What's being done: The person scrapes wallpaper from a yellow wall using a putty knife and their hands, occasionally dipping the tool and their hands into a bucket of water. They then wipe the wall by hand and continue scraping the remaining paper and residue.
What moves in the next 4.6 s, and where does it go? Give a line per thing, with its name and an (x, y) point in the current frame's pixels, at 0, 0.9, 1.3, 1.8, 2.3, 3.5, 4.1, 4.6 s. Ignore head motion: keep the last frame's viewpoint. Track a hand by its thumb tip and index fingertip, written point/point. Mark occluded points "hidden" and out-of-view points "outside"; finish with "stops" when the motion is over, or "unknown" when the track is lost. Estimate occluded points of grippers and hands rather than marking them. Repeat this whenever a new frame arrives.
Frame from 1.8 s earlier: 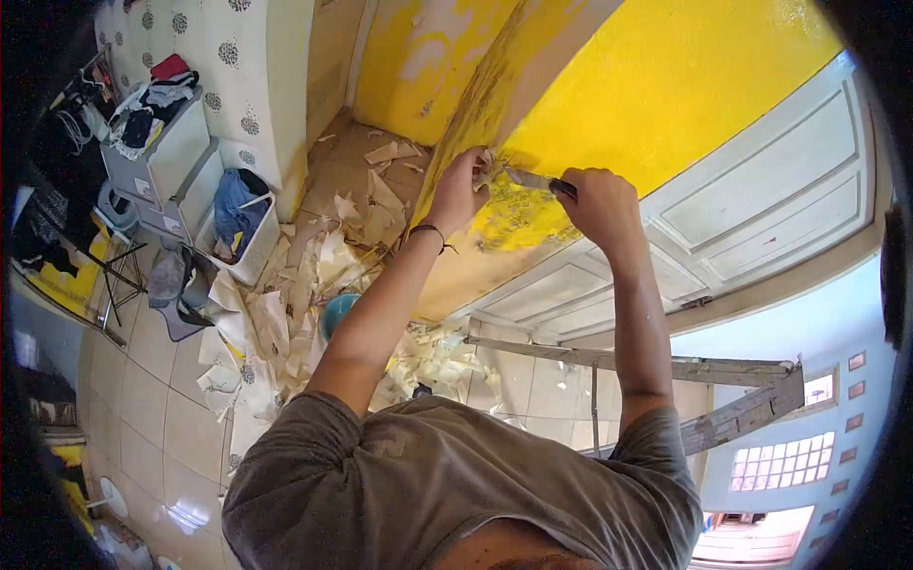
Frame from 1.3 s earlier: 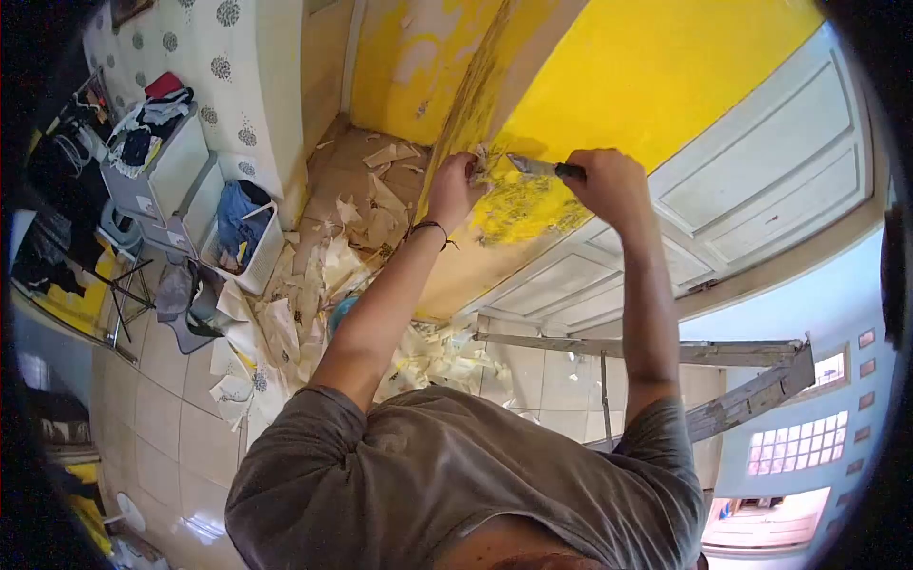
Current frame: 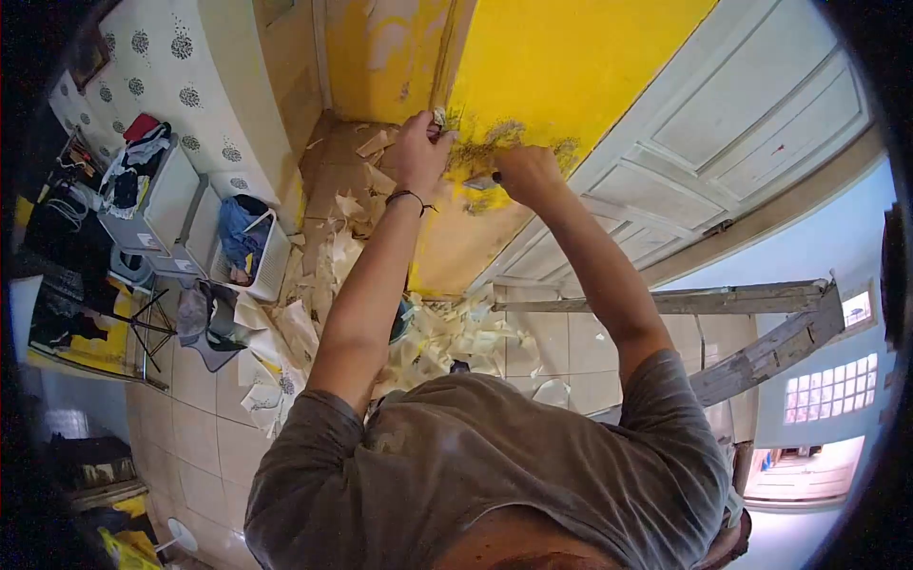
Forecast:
putty knife with black handle: (491, 180) (481, 140) (498, 131) (460, 141) (470, 147) (475, 256) (499, 238) (478, 213)
small crumpled wallpaper scrap: (439, 120) (437, 116) (435, 117) (439, 166) (441, 170) (416, 173) hidden hidden
left hand: (452, 133)/(436, 122) (440, 124)/(433, 117) (437, 123)/(436, 123) (435, 184)/(432, 184) (439, 184)/(420, 174) (402, 172)/(404, 176) (298, 274)/(298, 276) (329, 386)/(327, 384)
right hand: (512, 166)/(516, 167) (501, 145)/(510, 139) (518, 140)/(526, 129) (479, 141)/(494, 135) (484, 154)/(500, 150) (486, 265)/(497, 258) (507, 244)/(506, 233) (494, 210)/(495, 209)

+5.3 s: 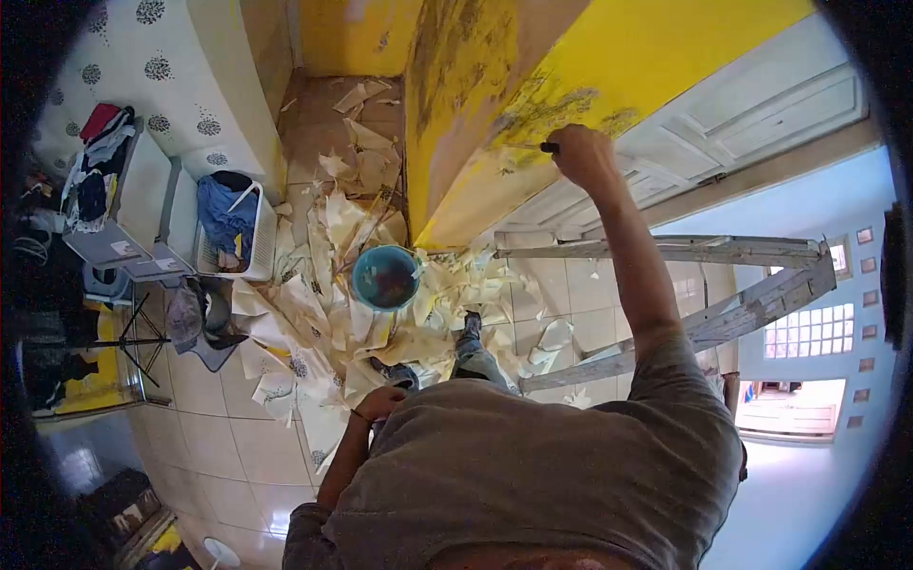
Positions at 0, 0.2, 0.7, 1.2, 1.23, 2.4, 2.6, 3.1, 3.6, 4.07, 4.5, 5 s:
putty knife with black handle: (539, 147) (509, 164) (515, 174) (610, 149) (600, 153) (631, 149) (678, 121) (596, 145) (556, 168) (528, 188) (527, 195) (565, 170)
left hand: (409, 403)/(406, 399) (415, 406)/(409, 400) (425, 405)/(419, 406) (467, 404)/(457, 404) (469, 406)/(459, 406) (494, 421)/(483, 414) (494, 424)/(483, 416) (506, 404)/(495, 395) (518, 218)/(521, 192) (511, 186)/(526, 175) (494, 189)/(506, 170) (492, 195)/(502, 175)
right hand: (552, 150)/(548, 148) (532, 161)/(529, 161) (535, 171)/(533, 172) (630, 152)/(624, 148) (619, 154)/(613, 151) (648, 142)/(649, 137) (688, 137)/(686, 125) (588, 185)/(603, 158) (541, 194)/(562, 176) (519, 208)/(534, 194) (515, 213)/(531, 199) (551, 190)/(569, 176)

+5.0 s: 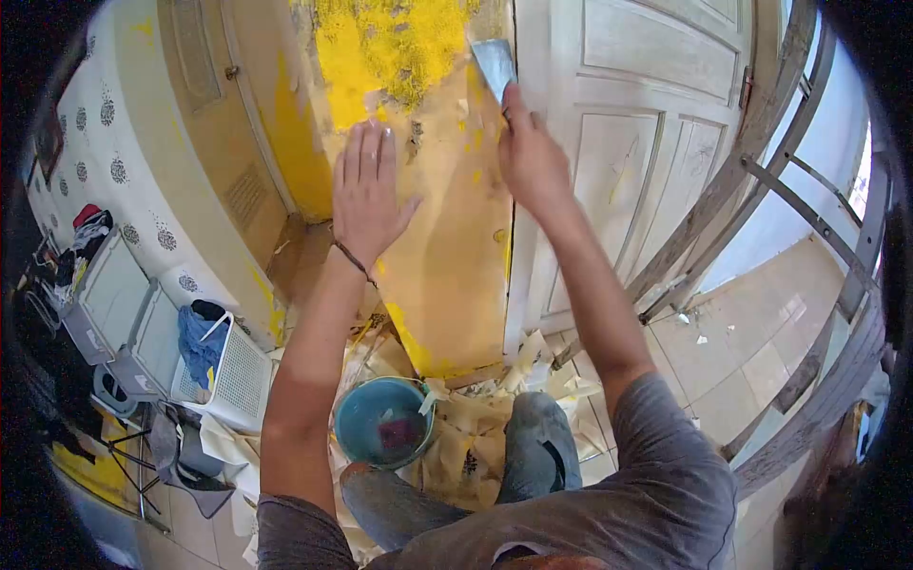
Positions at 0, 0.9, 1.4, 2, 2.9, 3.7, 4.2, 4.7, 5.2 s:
putty knife with black handle: (501, 80) (474, 64) (437, 106) (382, 39) (359, 85) outside outside outside (362, 145)
left hand: (415, 194)/(385, 127) (426, 289)/(409, 235) (421, 307)/(406, 254) (422, 304)/(406, 254) (385, 246)/(362, 237) (412, 260)/(351, 230) (420, 253)/(357, 227) (414, 236)/(349, 212) (379, 199)/(333, 177)
right hand: (508, 133)/(520, 91) (504, 28)/(498, 39) (450, 54)/(445, 62) outside/(399, 9) (371, 56)/(374, 59) outside outside outside (380, 182)/(365, 141)

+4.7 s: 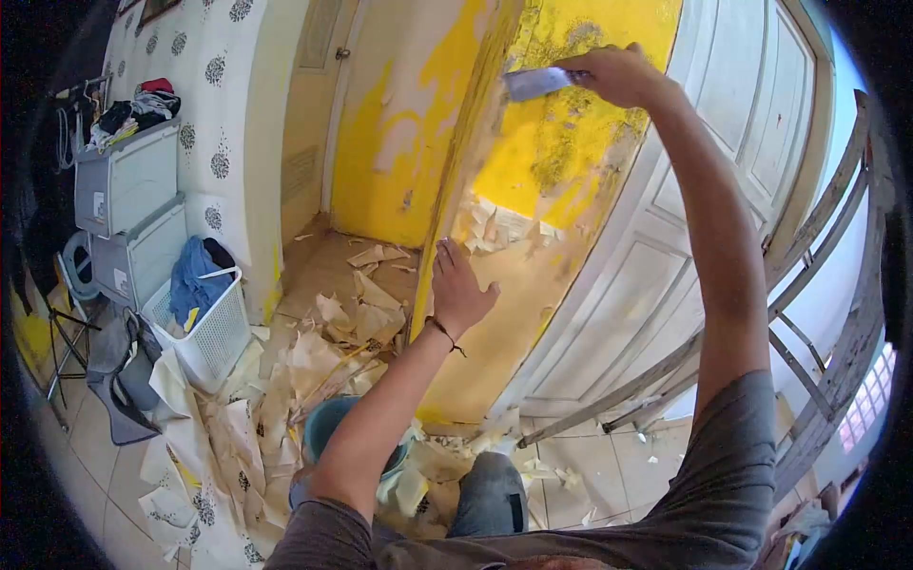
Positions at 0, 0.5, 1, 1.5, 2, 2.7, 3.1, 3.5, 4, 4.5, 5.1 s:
putty knife with black handle: (549, 80) (500, 195) (485, 186) (518, 76) (516, 223) (512, 147) (504, 155) (499, 170) (531, 182) (553, 192) (584, 177)
teal plastic bucket: (354, 436) (354, 436) (354, 436) (354, 436) (354, 436) (354, 436) (354, 436) (354, 436) (346, 438) (310, 432) (317, 434)
small curled wallpaper piece: hidden hidden (486, 137) (508, 54) (495, 95) (451, 248) hidden hidden hidden hidden hidden
left hand: (491, 284)/(447, 239) (474, 241)/(446, 205) (475, 248)/(451, 211) (478, 254)/(449, 214) (505, 100)/(489, 90) (442, 253)/(439, 248) (436, 439)/(434, 436) (339, 432)/(314, 417) (300, 445)/(297, 445) (265, 432)/(260, 431) (271, 435)/(265, 427)
right hand: (581, 77)/(561, 66) (498, 230)/(504, 193) (475, 222)/(488, 191) (506, 111)/(522, 87) (518, 252)/(535, 219) (539, 134)/(518, 128) (520, 142)/(502, 145) (527, 153)/(506, 160) (559, 168)/(535, 169) (586, 180)/(564, 183) (620, 163)/(602, 166)

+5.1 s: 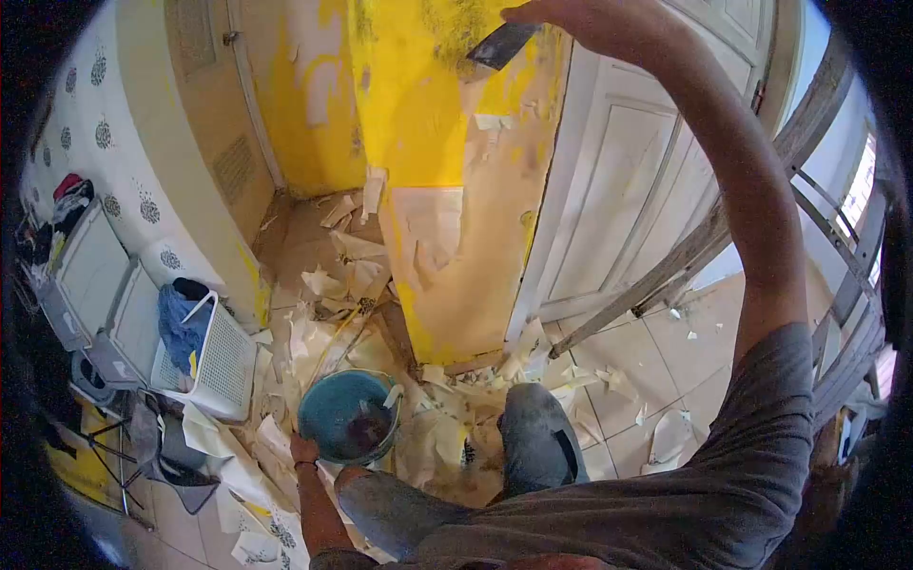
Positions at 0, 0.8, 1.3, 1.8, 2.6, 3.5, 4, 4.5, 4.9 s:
putty knife with black handle: (508, 40) (512, 139) (558, 62) (591, 1) (568, 0) (548, 69) outside (564, 25) (527, 111)
teal plastic bucket: (348, 416) (393, 424) stops
left hand: (307, 437)/(300, 431) (382, 280)/(347, 249) (510, 152)/(499, 109) (517, 157)/(517, 123) (508, 173)/(503, 117) (500, 148)/(509, 121) (504, 131)/(503, 124) (499, 137)/(498, 126) (500, 158)/(500, 148)
right hand: (552, 7)/(529, 18) (543, 95)/(525, 104) (596, 27)/(574, 38) outside (570, 42)/(573, 12) (542, 104)/(552, 73) outside (558, 65)/(562, 41) (529, 149)/(537, 118)

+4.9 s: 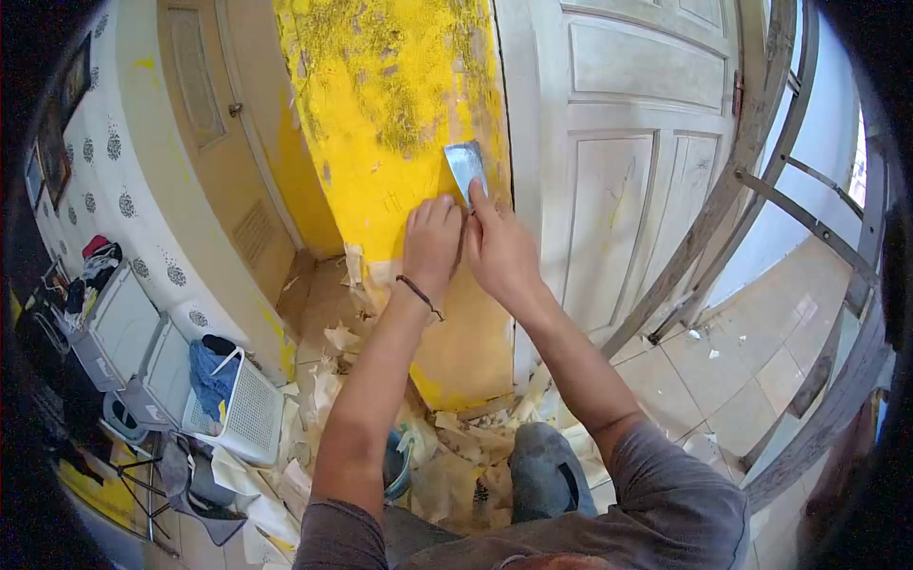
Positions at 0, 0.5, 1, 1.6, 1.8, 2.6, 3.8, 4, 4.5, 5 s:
putty knife with black handle: (469, 177) (466, 162) (492, 119) (504, 270) (483, 366) (477, 294) (488, 478) (486, 481) (485, 439) (502, 308)
long narrow wallpaper strip: hidden (439, 238) (445, 243) (476, 366) (509, 450) hidden hidden hidden hidden hidden
wide cream wallpaper sheet: hidden (389, 284) (389, 284) (389, 284) (389, 284) (415, 304) (455, 417) (455, 418) (442, 401) (449, 407)
left hand: (459, 222)/(457, 213) (462, 299)/(452, 279) (447, 256)/(447, 245) (493, 423)/(494, 418) (510, 450)/(509, 443) (415, 314)/(410, 317) (386, 365)/(380, 363) (373, 296)/(353, 287) (344, 281)/(341, 279) (454, 383)/(439, 374)
right hand: (476, 213)/(481, 180) (465, 200)/(472, 164) (525, 101)/(507, 99) (512, 307)/(527, 289) (484, 390)/(497, 377) (463, 328)/(478, 315) (489, 487)/(487, 476) (487, 489)/(486, 478) (481, 453)/(479, 431) (503, 339)/(515, 306)

